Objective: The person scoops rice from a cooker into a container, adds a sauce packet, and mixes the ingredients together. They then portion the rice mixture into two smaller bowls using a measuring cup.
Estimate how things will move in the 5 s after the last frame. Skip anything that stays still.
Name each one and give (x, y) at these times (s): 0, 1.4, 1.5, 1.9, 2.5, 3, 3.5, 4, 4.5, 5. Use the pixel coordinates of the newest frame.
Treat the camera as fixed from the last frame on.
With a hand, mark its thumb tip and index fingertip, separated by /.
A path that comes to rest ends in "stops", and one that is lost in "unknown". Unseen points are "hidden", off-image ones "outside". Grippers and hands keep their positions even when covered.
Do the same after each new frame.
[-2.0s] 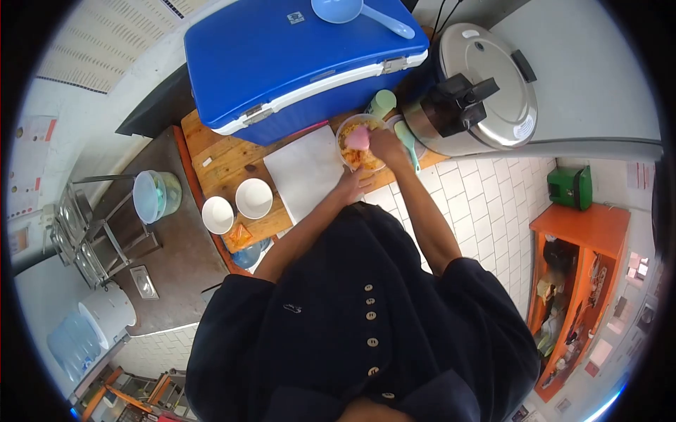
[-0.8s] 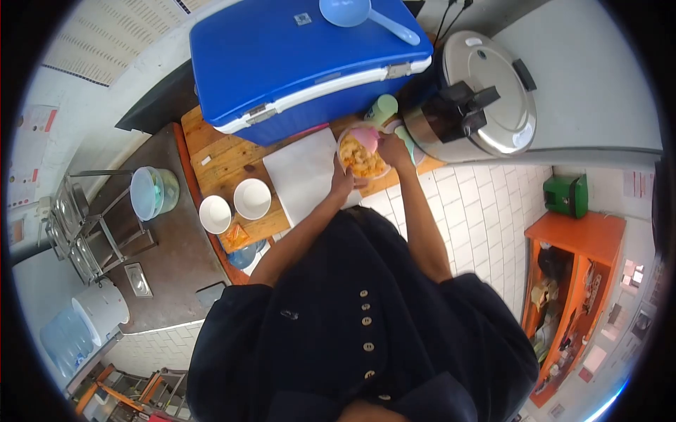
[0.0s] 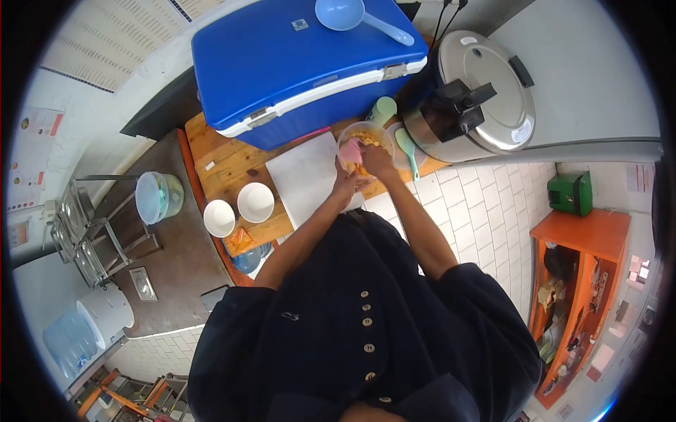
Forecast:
pink measuring cup: (351, 152) (357, 144) (354, 155) (369, 141) (372, 144) (356, 154) (351, 150) (370, 140) (361, 149) (351, 148)
left hand: (356, 172)/(342, 154) (351, 168)/(342, 166) (350, 166)/(345, 166) (354, 172)/(349, 173) (351, 171)/(348, 171) (353, 174)/(345, 164) (356, 166)/(349, 165) (352, 166)/(348, 163) (355, 176)/(356, 180) (355, 164)/(354, 166)
right hand: (364, 148)/(361, 140) (369, 151)/(369, 144) (377, 149)/(373, 139) (377, 148)/(376, 138) (379, 147)/(379, 138) (371, 149)/(369, 149) (363, 155)/(361, 144) (380, 148)/(379, 144) (376, 148)/(372, 146) (364, 150)/(361, 144)

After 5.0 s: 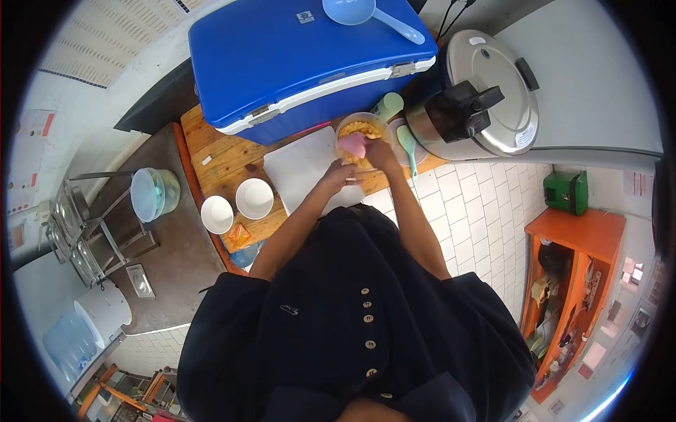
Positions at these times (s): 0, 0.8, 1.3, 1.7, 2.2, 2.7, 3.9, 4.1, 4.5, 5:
pink measuring cup: (353, 145) (352, 146) (365, 136) (352, 146) (353, 141) (364, 157) (367, 133) (354, 141) (373, 132) (353, 141)
left hand: (357, 161)/(356, 163) (351, 159)/(348, 161) (354, 163)/(347, 158) (352, 160)/(342, 147) (351, 160)/(350, 162) (357, 160)/(348, 145) (352, 158)/(340, 150) (355, 160)/(339, 155) (355, 156)/(348, 151) (349, 147)/(342, 139)
right hand: (366, 147)/(363, 140) (364, 150)/(363, 142) (370, 145)/(371, 137) (370, 146)/(367, 132) (368, 146)/(367, 139) (374, 147)/(377, 150) (377, 139)/(375, 129) (365, 144)/(363, 132) (385, 134)/(384, 130) (367, 143)/(364, 135)

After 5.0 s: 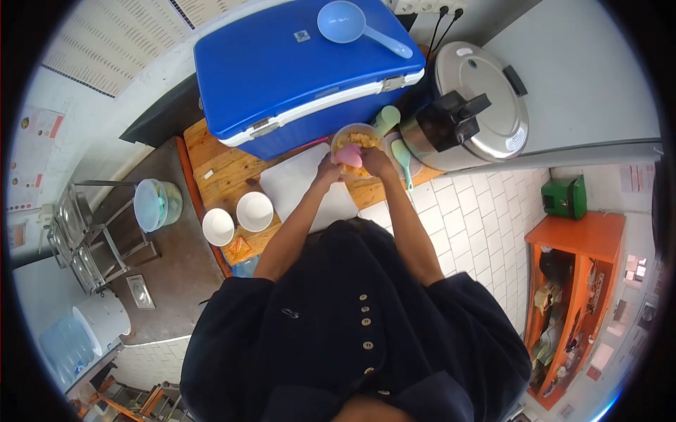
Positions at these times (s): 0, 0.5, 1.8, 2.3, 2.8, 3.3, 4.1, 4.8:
pink measuring cup: (350, 155) (357, 148) (358, 151) (360, 153) (361, 166) (361, 143) (348, 155) (361, 146)
left hand: (345, 161)/(339, 154) (353, 172)/(342, 159) (348, 170)/(342, 152) (352, 172)/(340, 151) stops
right hand: (363, 156)/(360, 149) (362, 157)/(366, 148) (369, 153)/(367, 145) (366, 148)/(369, 148) (364, 153)/(370, 149) (370, 150)/(372, 144) (358, 163)/(366, 162) (370, 152)/(374, 150)

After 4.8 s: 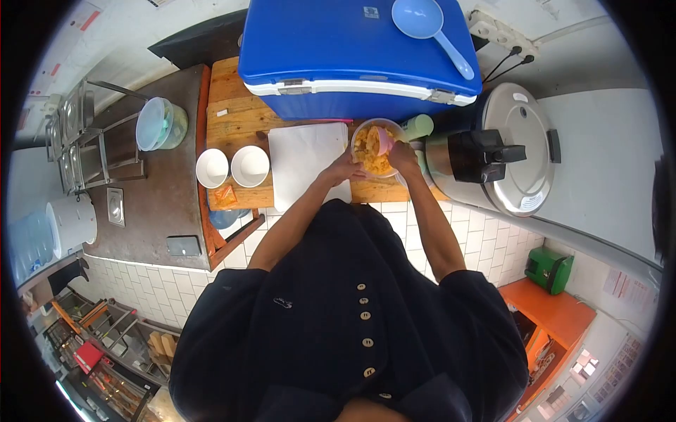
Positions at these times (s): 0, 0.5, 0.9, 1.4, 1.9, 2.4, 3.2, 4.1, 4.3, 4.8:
pink measuring cup: (383, 142) (374, 149) (382, 138) (397, 138) (398, 135) (387, 146) (392, 158) (404, 156) (380, 156) (254, 159)
mint green rice paddle: (412, 173) (412, 173) (412, 173) (423, 155) (413, 185) (388, 158) (385, 138) (371, 148) (356, 152) (356, 152)
left hand: (366, 166)/(359, 141) (364, 165)/(357, 141) (356, 170)/(350, 159) (418, 191)/(415, 178) (404, 205)/(394, 200) (365, 172)/(361, 165) (369, 153)/(362, 146) (366, 157)/(353, 150) (288, 167)/(280, 171) (240, 179)/(243, 182)
right hand: (390, 152)/(394, 151) (377, 158)/(381, 163) (397, 156)/(396, 162) (411, 158)/(408, 163) (414, 155)/(409, 161) (398, 173)/(392, 177) (395, 182)/(389, 184) (407, 182)/(400, 183) (384, 182)/(377, 180) (268, 178)/(270, 162)

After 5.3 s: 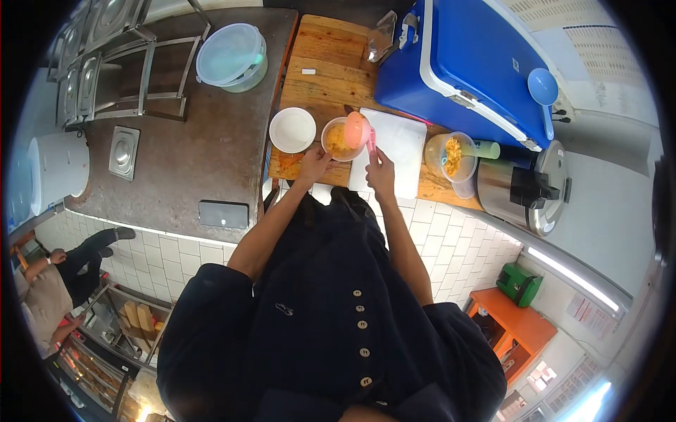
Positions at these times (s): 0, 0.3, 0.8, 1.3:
pink measuring cup: (358, 131) (345, 137) (369, 133) (493, 180)
left hand: (330, 152)/(330, 155) (331, 153)/(330, 155) (342, 168)/(335, 178) (450, 159)/(446, 149)
right hand: (371, 154)/(374, 147) (363, 151)/(364, 148) (391, 159)/(388, 153) (496, 203)/(495, 200)

